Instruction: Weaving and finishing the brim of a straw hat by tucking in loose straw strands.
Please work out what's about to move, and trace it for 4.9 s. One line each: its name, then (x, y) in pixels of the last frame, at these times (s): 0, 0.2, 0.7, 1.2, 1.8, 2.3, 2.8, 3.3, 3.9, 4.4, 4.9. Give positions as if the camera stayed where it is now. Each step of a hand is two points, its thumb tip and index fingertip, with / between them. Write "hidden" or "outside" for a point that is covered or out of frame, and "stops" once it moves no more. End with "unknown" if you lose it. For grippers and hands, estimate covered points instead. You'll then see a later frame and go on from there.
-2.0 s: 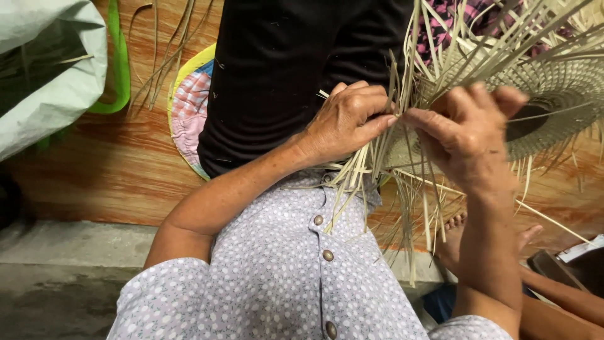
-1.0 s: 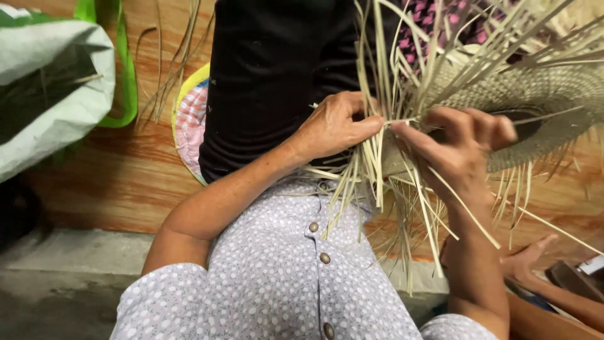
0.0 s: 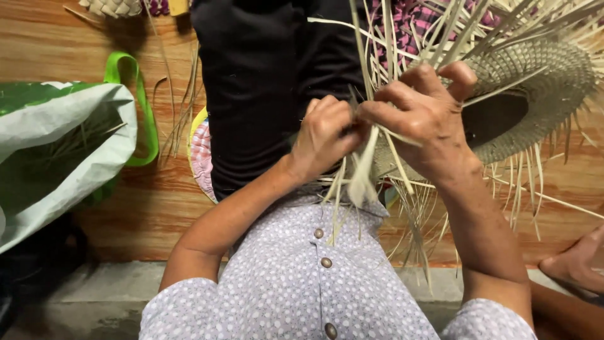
unfinished woven straw hat: (483, 111) (479, 108) (475, 105) (477, 96) (478, 97) (482, 100) (479, 103) (479, 99) (477, 98) (474, 98) (465, 92)
left hand: (362, 131)/(362, 124) (365, 127)/(358, 125) (371, 127)/(365, 114) (372, 113)/(371, 118) (376, 122)/(370, 122) (378, 119)/(379, 113) (377, 119)/(381, 111) (379, 111)/(380, 115) (378, 111)/(379, 109) (377, 106)/(377, 114) (376, 106)/(378, 103)
right hand: (362, 97)/(362, 99) (372, 110)/(373, 106) (355, 110)/(366, 96) (386, 103)/(384, 110) (374, 99)/(378, 93) (379, 85)/(388, 83) (381, 112)/(389, 101) (383, 116)/(382, 118) (402, 110)/(413, 98) (389, 56)/(385, 53) (385, 108)/(390, 108)

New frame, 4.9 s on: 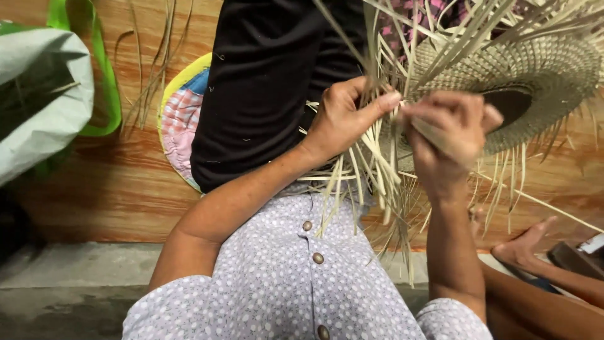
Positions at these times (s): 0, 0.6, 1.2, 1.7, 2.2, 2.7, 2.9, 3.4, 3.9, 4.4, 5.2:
unfinished woven straw hat: (493, 102) (497, 102) (500, 118) (493, 116) (470, 109) (483, 112) (484, 119) (489, 115) (491, 115) (485, 113) (486, 116)
left hand: (395, 104)/(397, 101) (399, 110)/(396, 96) (359, 120)/(361, 106) (342, 118)/(338, 113) (345, 116)/(346, 114) (349, 117)/(352, 113) (347, 119)/(352, 112) (349, 114)/(348, 105) (354, 114)/(361, 112) (353, 114)/(351, 115) (364, 116)/(359, 114)
right hand: (401, 106)/(406, 107) (401, 112)/(402, 96) (261, 181)/(254, 174) (453, 93)/(456, 75) (561, 57)/(563, 44) (368, 117)/(359, 110) (368, 113)/(359, 106) (370, 113)/(360, 113) (367, 125)/(360, 118) (372, 103)/(370, 101) (375, 107)/(372, 101)

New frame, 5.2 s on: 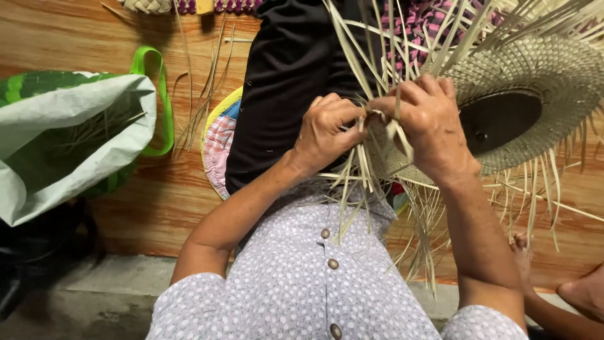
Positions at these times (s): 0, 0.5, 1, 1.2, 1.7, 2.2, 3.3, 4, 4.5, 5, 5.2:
unfinished woven straw hat: (491, 111) (492, 113) (492, 111) (493, 112) (495, 112) (494, 111) (498, 109) (496, 113) (494, 116) (501, 113) (503, 116)
left hand: (371, 122)/(367, 121) (371, 123)/(368, 121) (373, 119)/(372, 117) (375, 118)/(371, 119) (371, 120)/(376, 114) (374, 124)/(374, 119) (384, 112)/(388, 112) (395, 120)/(386, 113) (388, 116)/(382, 119) (395, 111)/(396, 109) (399, 110)/(390, 112)
right hand: (384, 115)/(380, 109) (376, 111)/(375, 101) (380, 116)/(380, 114) (384, 118)/(387, 112) (380, 100)/(381, 101) (377, 95)/(379, 94) (391, 107)/(389, 108) (387, 110)/(394, 101) (401, 94)/(399, 100) (395, 103)/(400, 106) (413, 104)/(408, 114)

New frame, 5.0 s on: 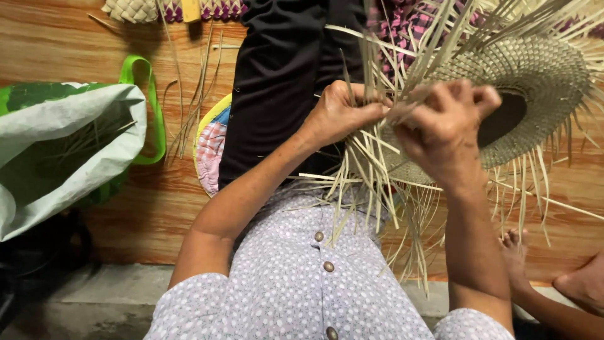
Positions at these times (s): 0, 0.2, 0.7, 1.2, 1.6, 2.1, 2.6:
unfinished woven straw hat: (487, 110) (489, 113) (485, 110) (482, 105) (477, 110) (476, 112) (470, 106)
left hand: (384, 111)/(385, 110) (388, 110)/(380, 112) (382, 112)/(384, 104) (383, 105)/(379, 109) (386, 104)/(378, 100) (396, 115)/(391, 114) (395, 109)/(387, 96)
right hand: (384, 104)/(388, 106) (402, 104)/(397, 113) (387, 99)/(399, 91) (390, 113)/(398, 122) (363, 146)/(347, 143) (374, 207)/(342, 188) (391, 117)/(388, 106)

